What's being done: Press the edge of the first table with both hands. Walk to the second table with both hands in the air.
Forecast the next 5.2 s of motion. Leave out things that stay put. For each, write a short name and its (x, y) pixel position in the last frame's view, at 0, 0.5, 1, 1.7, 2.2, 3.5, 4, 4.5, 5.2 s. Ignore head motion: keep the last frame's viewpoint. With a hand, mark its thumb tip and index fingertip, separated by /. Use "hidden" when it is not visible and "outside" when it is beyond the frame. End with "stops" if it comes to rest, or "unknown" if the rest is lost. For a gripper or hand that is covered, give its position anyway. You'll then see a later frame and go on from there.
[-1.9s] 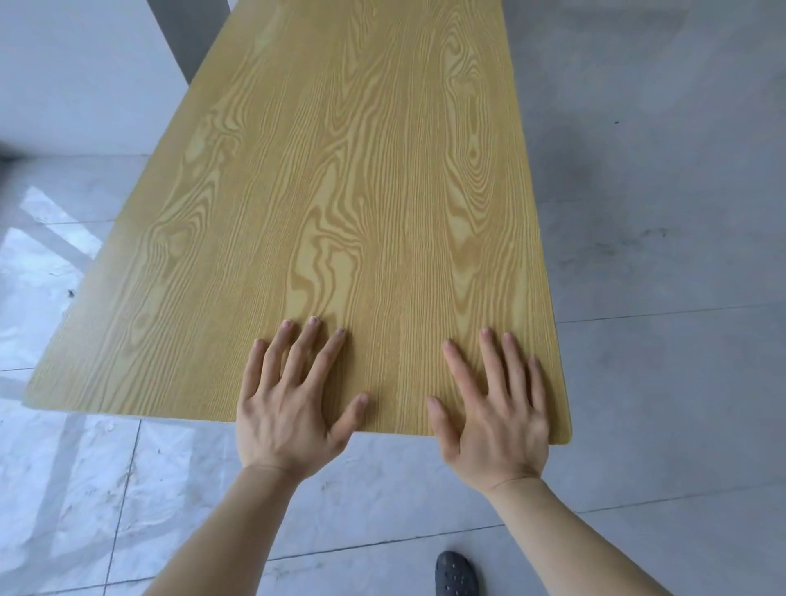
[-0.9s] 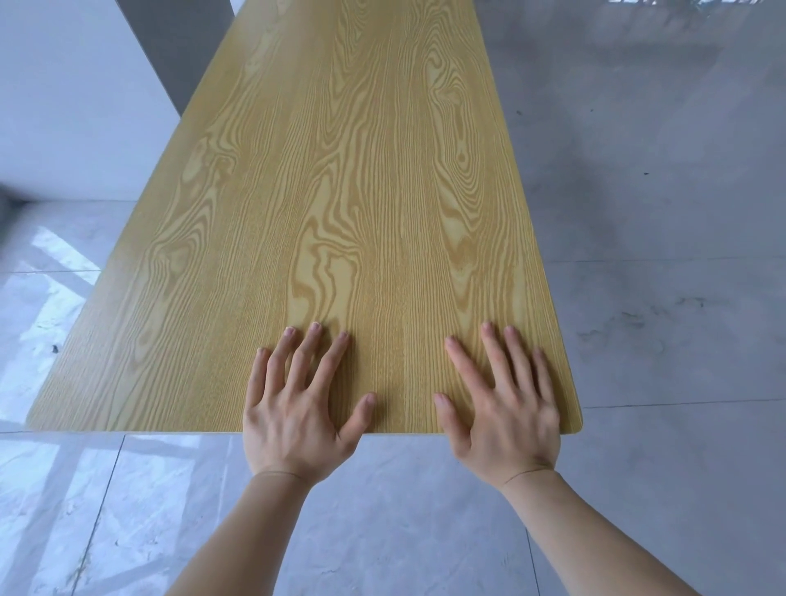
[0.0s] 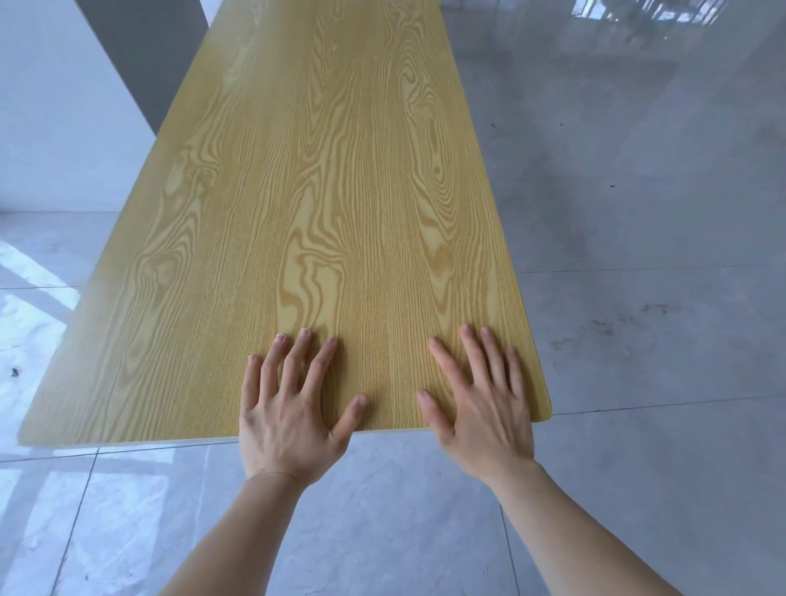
rectangular wood-grain table: (319, 166) (325, 141) stops
left hand: (359, 393)/(327, 342) (475, 261)/(417, 190) outside outside outside outside outside outside outside
right hand: (423, 389)/(438, 340) (543, 265)/(552, 205) outside outside outside outside outside outside outside

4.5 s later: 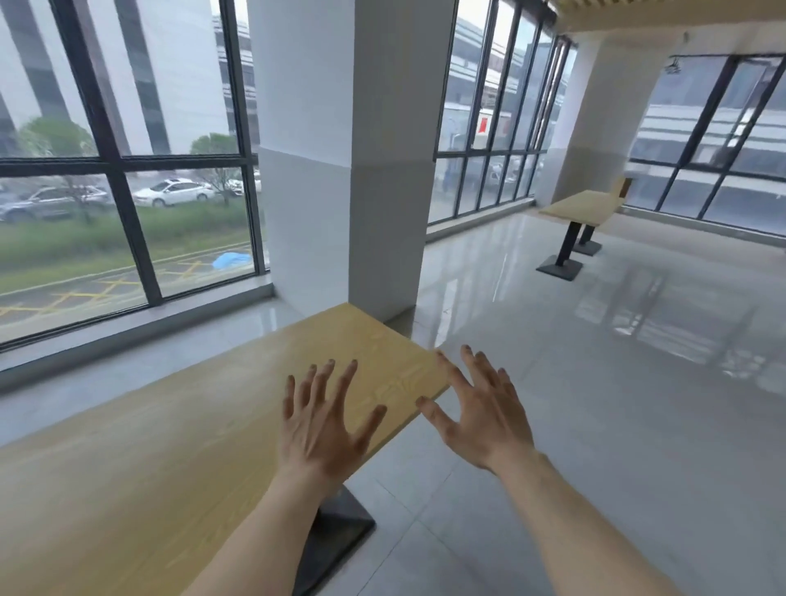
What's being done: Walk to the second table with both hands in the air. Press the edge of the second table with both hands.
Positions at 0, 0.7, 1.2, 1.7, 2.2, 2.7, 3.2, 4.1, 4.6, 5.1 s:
rectangular wood-grain table: (184, 455) (184, 455) (184, 455) (184, 455) (184, 455) (184, 455) (243, 463) (179, 500) (155, 520) (155, 519)
left hand: (383, 405)/(354, 358) (414, 278)/(387, 269) (368, 269)/(339, 270) (403, 287)/(383, 302) (431, 290)/(420, 309) (409, 326)/(402, 341) (399, 343)/(394, 360) (366, 361)/(359, 380) (351, 374)/(343, 393) (351, 373)/(343, 393)
right hand: (423, 395)/(441, 347) (433, 272)/(429, 258) (374, 262)/(358, 253) (390, 280)/(363, 279) (418, 285)/(392, 288) (394, 319)/(373, 323) (380, 333)/(361, 336) (347, 349)/(325, 353) (332, 359)/(309, 363) (332, 358)/(309, 363)

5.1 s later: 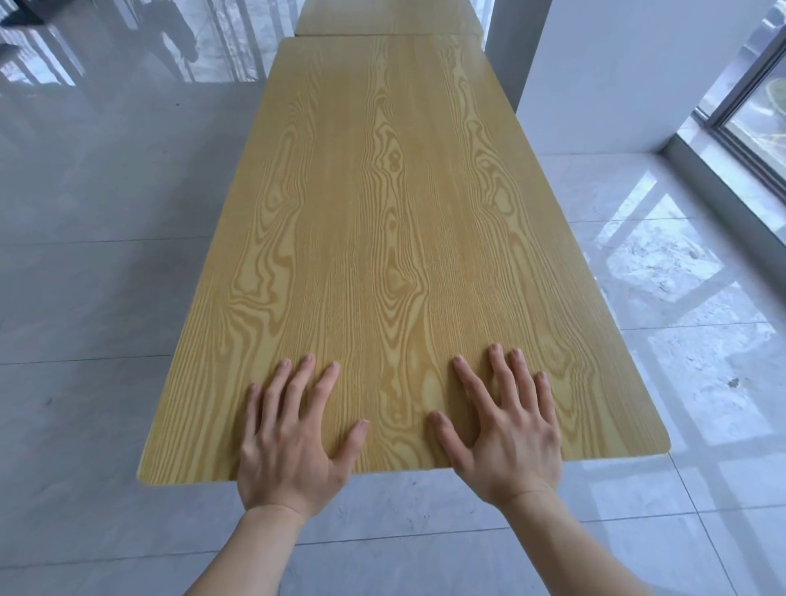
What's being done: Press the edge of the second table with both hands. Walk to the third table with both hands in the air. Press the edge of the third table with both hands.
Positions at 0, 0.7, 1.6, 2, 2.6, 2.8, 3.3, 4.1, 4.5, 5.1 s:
rectangular wood-grain table: (389, 197) (413, 181) (413, 181) (413, 181) (413, 181) (413, 181) (401, 159) (398, 133) (393, 120) (376, 105)
left hand: (359, 420)/(331, 367) (262, 349)/(261, 272) outside outside outside (274, 30)/(302, 23) (288, 68)/(314, 62) (299, 69)/(323, 60) stops
right hand: (438, 412)/(462, 361) (306, 343)/(369, 291) outside outside (260, 34)/(302, 62) (268, 66)/(302, 90) (279, 95)/(306, 117) (287, 100)/(315, 114) (290, 101)/(317, 113) (288, 85)/(318, 112)

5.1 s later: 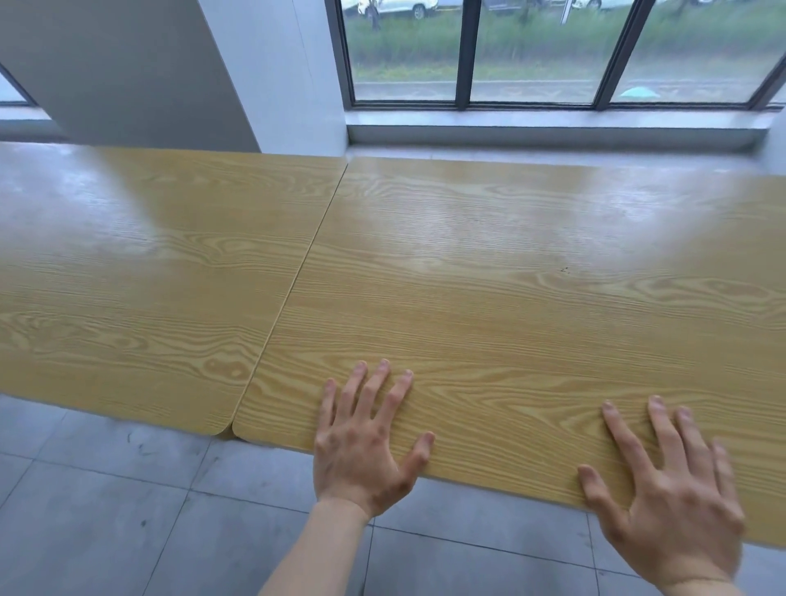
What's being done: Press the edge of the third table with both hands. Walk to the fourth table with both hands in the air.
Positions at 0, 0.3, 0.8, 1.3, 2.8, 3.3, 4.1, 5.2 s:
rectangular wood-grain table: (553, 313) (553, 318) (602, 321) (602, 321) (520, 256) (514, 257) (566, 260) (566, 260)
left hand: (427, 430)/(407, 372) (429, 430)/(407, 375) (439, 419)/(413, 357) (408, 147)/(389, 117) (424, 153)/(418, 152) (423, 154)/(414, 156) (363, 100)/(358, 84) outside
right hand: (588, 456)/(611, 410) (587, 466)/(613, 413) (601, 443)/(611, 399) (534, 191)/(552, 174) (438, 149)/(464, 178) (437, 152)/(463, 179) (397, 112)/(439, 100) outside

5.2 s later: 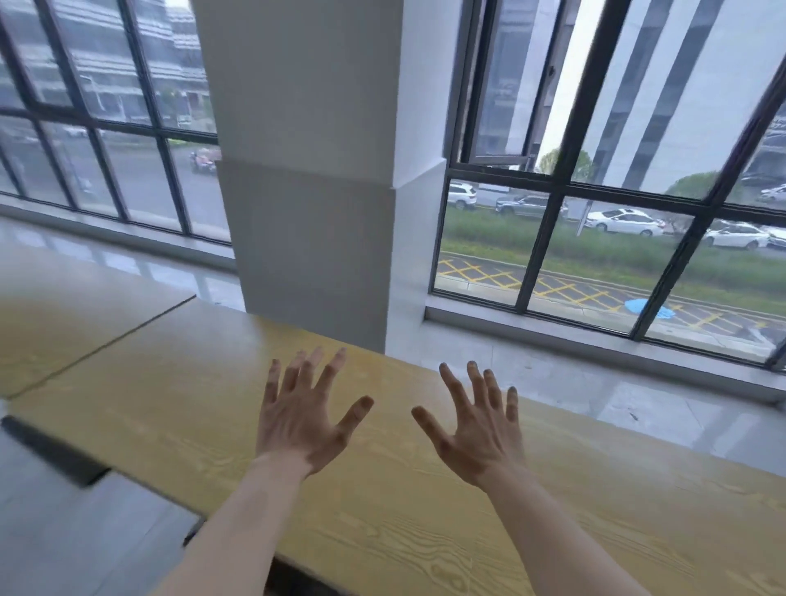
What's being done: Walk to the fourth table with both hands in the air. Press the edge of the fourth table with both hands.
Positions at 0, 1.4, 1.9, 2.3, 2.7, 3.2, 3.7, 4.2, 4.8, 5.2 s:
rectangular wood-grain table: (68, 313) (68, 313) (68, 313) (68, 313) (68, 313) (126, 359) (130, 364) (130, 371) (131, 380) (131, 385)
left hand: (367, 397)/(344, 348) outside outside/(0, 245) (74, 251)/(92, 244) (129, 270)/(145, 266) (154, 278)/(164, 281) (151, 279)/(158, 285) stops
right hand: (420, 408)/(445, 362) outside (5, 266)/(58, 262) (91, 264)/(130, 264) (139, 278)/(170, 277) (153, 281)/(182, 284) (147, 283)/(178, 288) stops

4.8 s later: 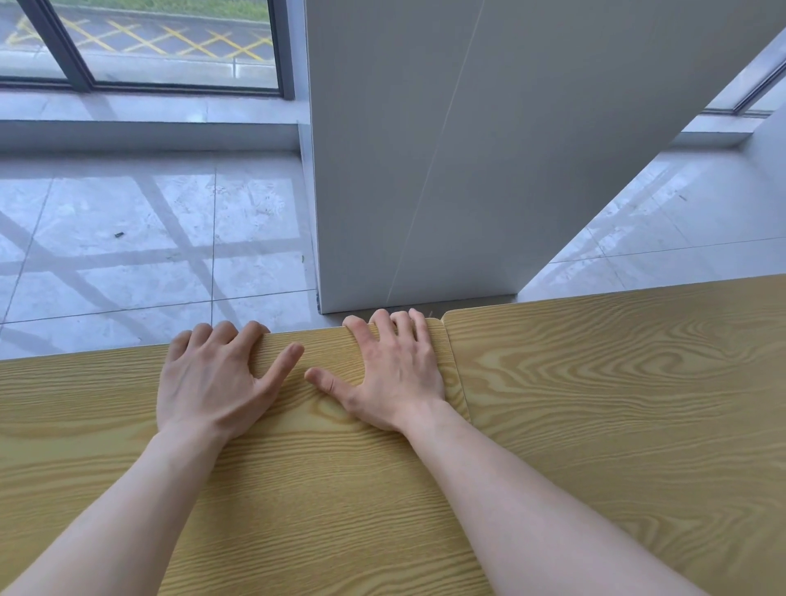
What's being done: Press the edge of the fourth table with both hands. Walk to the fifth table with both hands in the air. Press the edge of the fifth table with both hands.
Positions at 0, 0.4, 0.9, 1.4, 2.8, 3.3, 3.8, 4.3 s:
rectangular wood-grain table: (233, 492) (235, 495) (78, 499) (78, 499) outside outside outside outside
left hand: (296, 346)/(265, 343) (291, 343)/(262, 327) (284, 479)/(254, 410) outside outside outside outside outside
right hand: (308, 369)/(350, 323) (309, 368)/(348, 321) (334, 454)/(360, 370) outside outside outside outside outside

